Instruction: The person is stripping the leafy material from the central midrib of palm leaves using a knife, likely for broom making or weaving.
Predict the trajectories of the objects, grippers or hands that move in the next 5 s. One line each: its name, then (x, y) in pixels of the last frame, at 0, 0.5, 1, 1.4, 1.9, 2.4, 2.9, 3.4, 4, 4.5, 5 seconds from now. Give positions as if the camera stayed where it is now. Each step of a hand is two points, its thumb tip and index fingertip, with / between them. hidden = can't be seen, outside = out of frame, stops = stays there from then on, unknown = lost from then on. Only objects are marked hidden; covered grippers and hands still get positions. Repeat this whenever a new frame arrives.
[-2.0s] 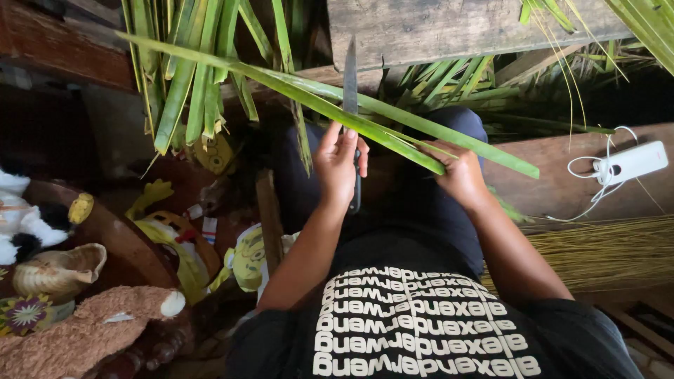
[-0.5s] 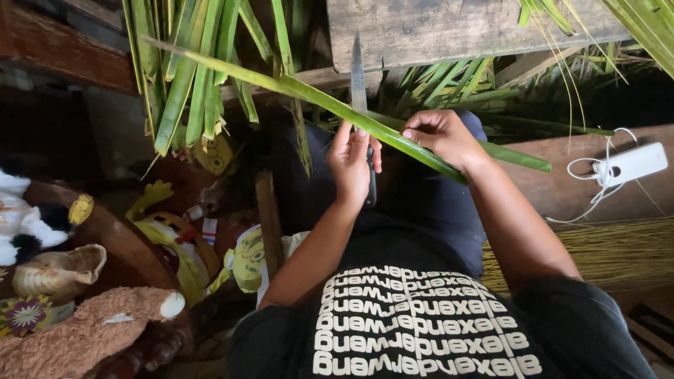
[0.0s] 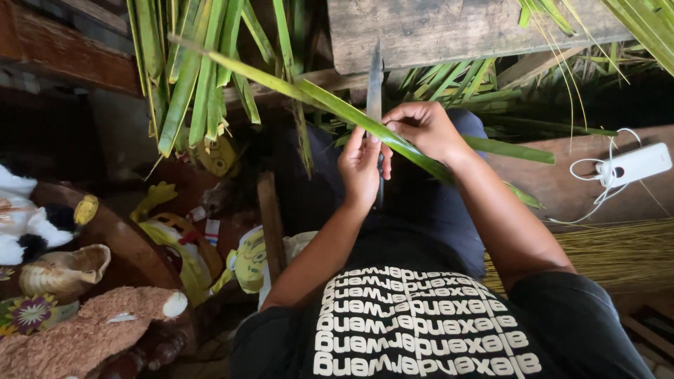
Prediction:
black-handled knife: (376, 124) (363, 125) (374, 126) (364, 126) (373, 141) (378, 169) (384, 164) (362, 112) (368, 109) (348, 106) (377, 126)
palm leaflet with thin midrib: (369, 124) (376, 129) (391, 137) (407, 132) (407, 139) (418, 116) (425, 109) (408, 122) (382, 110) (337, 99) (340, 94)
green palm leaf strip: (479, 144) (478, 141) (470, 138) (480, 138) (465, 134) (436, 157) (409, 178) stops
left hand: (376, 137)/(366, 114) (365, 134)/(355, 112) (375, 138)/(365, 116) (364, 134)/(355, 114) (379, 141)/(361, 118) (377, 168)/(366, 153) (385, 170)/(377, 157) (363, 118)/(350, 90) (368, 118)/(361, 90) (350, 114)/(348, 99) (376, 135)/(366, 112)
right hand: (383, 133)/(380, 129) (392, 129)/(388, 124) (382, 127)/(383, 125) (403, 127)/(404, 127) (396, 137)/(397, 138) (406, 103)/(402, 108) (405, 86)/(404, 90) (408, 129)/(406, 124) (415, 139)/(413, 132) (406, 153)/(404, 121) (411, 140)/(404, 128)

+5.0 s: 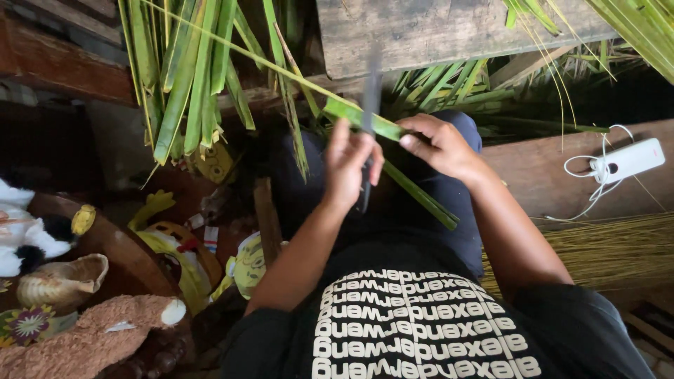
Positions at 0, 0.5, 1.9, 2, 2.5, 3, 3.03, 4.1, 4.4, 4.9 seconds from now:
black-handled knife: (369, 128) (356, 121) (393, 142) (392, 139) (393, 137) (390, 135) (391, 135) (390, 133) (377, 122) (357, 109)
palm leaflet with thin midrib: (332, 98) (326, 99) (326, 105) (326, 105) (334, 99) (338, 88) (338, 88) (339, 79) (341, 88) (336, 93)
left hand: (368, 137)/(358, 115) (357, 127)/(350, 101) (393, 147)/(391, 123) (391, 144)/(391, 121) (392, 142)/(390, 117) (387, 139)/(384, 113) (388, 139)/(385, 113) (390, 140)/(389, 107) (373, 127)/(371, 107) (356, 119)/(352, 95)

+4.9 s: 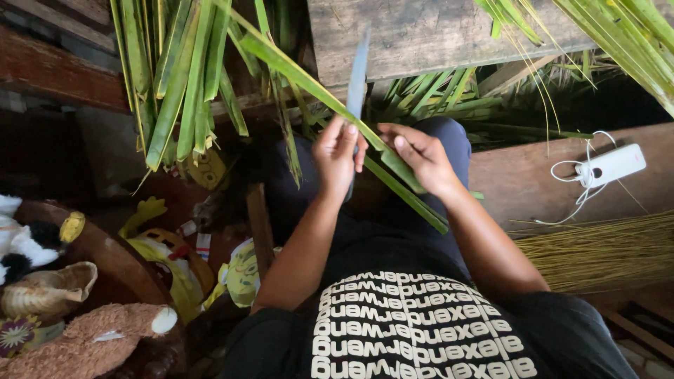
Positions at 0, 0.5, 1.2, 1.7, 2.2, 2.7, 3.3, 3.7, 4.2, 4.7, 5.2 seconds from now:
black-handled knife: (353, 118) (363, 128) (350, 116) (358, 122) (359, 124) (355, 122) (323, 114) (333, 120) (325, 118) (386, 150) (368, 144)
palm leaflet with thin midrib: (332, 102) (338, 106) (326, 101) (335, 104) (335, 106) (332, 104) (319, 107) (328, 86) (314, 109) (330, 96) (334, 99)
left hand: (352, 127)/(347, 104) (362, 136)/(370, 127) (351, 128)/(345, 104) (363, 134)/(360, 118) (359, 134)/(356, 113) (355, 133)/(348, 110) (323, 121)/(316, 104) (335, 121)/(299, 92) (327, 122)/(315, 102) (389, 157)/(378, 117) (368, 143)/(358, 113)
right hand: (397, 141)/(383, 130) (369, 148)/(367, 141) (386, 144)/(382, 144) (367, 137)/(363, 134) (373, 134)/(368, 133) (370, 136)/(366, 137) (379, 139)/(376, 139) (394, 124)/(388, 126) (393, 148)/(392, 142) (395, 136)/(392, 139) (391, 139)/(385, 139)

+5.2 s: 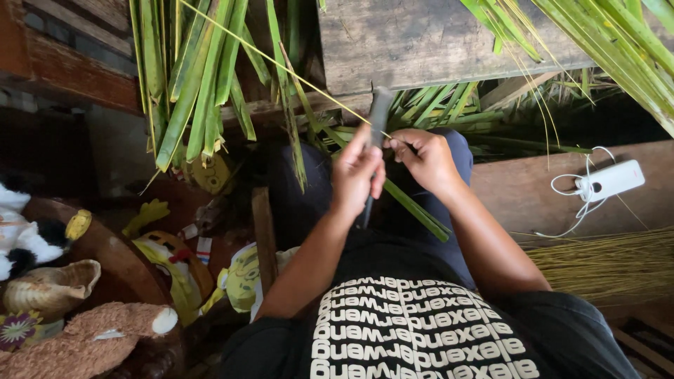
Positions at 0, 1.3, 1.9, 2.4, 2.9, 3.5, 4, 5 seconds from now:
black-handled knife: (374, 151) (365, 140) (362, 137) (356, 132) (377, 144) (371, 144) (370, 142) (382, 150)
palm leaflet with thin midrib: (342, 105) (341, 109) (341, 108) (342, 108) (346, 108) (357, 109) (357, 112) (361, 113)
left hand: (374, 150)/(365, 120) (366, 147)/(354, 119) (364, 145)/(355, 112) (360, 139)/(350, 108) (380, 151)/(371, 119) (374, 148)/(359, 113) (372, 147)/(358, 115) (385, 155)/(372, 122)
right hand: (396, 146)/(391, 146) (387, 143)/(380, 148) (394, 151)/(389, 157) (395, 152)/(391, 159) (383, 137)/(380, 139) (390, 139)/(387, 138) stops

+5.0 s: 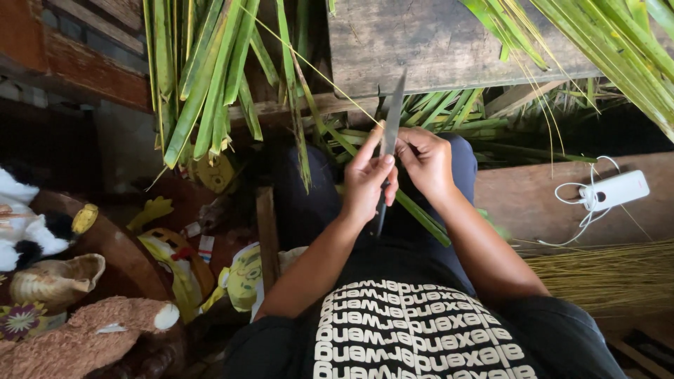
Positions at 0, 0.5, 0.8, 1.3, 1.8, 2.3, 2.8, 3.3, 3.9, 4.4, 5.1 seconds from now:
black-handled knife: (388, 153) (368, 141) (387, 152) (366, 140) (368, 143) (387, 151) (386, 153) (390, 151) (367, 137) (366, 137) (392, 154)
palm leaflet with thin midrib: (369, 116) (375, 132) (375, 121) (381, 136) (383, 137) (380, 125) (381, 129) (382, 127) (390, 142) (390, 143) (390, 130)
left hand: (391, 158)/(379, 125) (372, 146)/(358, 117) (391, 157)/(379, 126) (370, 143)/(357, 114) (371, 146)/(359, 117) (391, 156)/(380, 126) (391, 155)/(380, 124) (393, 155)/(382, 122) (370, 141)/(357, 111) (369, 141)/(356, 114) (396, 158)/(384, 124)
right hand: (396, 141)/(391, 140) (394, 150)/(389, 149) (397, 142)/(391, 139) (394, 150)/(391, 148) (396, 151)/(392, 146) (394, 138)/(394, 137) (393, 142)/(393, 143) (395, 144)/(396, 143) (398, 152)/(400, 151) (399, 153)/(401, 153) (400, 140)/(398, 138)

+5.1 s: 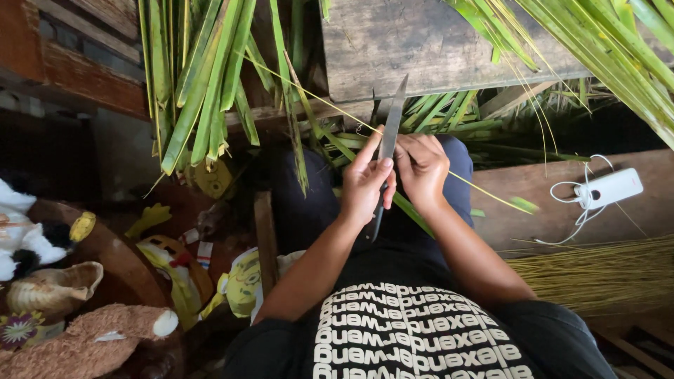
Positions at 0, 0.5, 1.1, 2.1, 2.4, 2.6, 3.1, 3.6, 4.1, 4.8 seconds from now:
black-handled knife: (386, 157) (379, 154) (366, 143) (386, 160) (390, 160) (391, 162) (386, 156) (386, 158) (367, 146) (369, 149)
palm leaflet with thin midrib: (384, 134) (387, 140) (389, 144) (400, 141) (402, 145) (403, 145) (399, 145) (399, 144) (393, 148) (404, 150)
left hand: (390, 160)/(378, 127) (382, 155)/(372, 125) (372, 145)/(359, 114) (390, 163)/(376, 127) (393, 166)/(382, 129) (394, 167)/(383, 130) (390, 161)/(376, 126) (390, 161)/(377, 127) (371, 149)/(356, 119) (373, 151)/(358, 120)

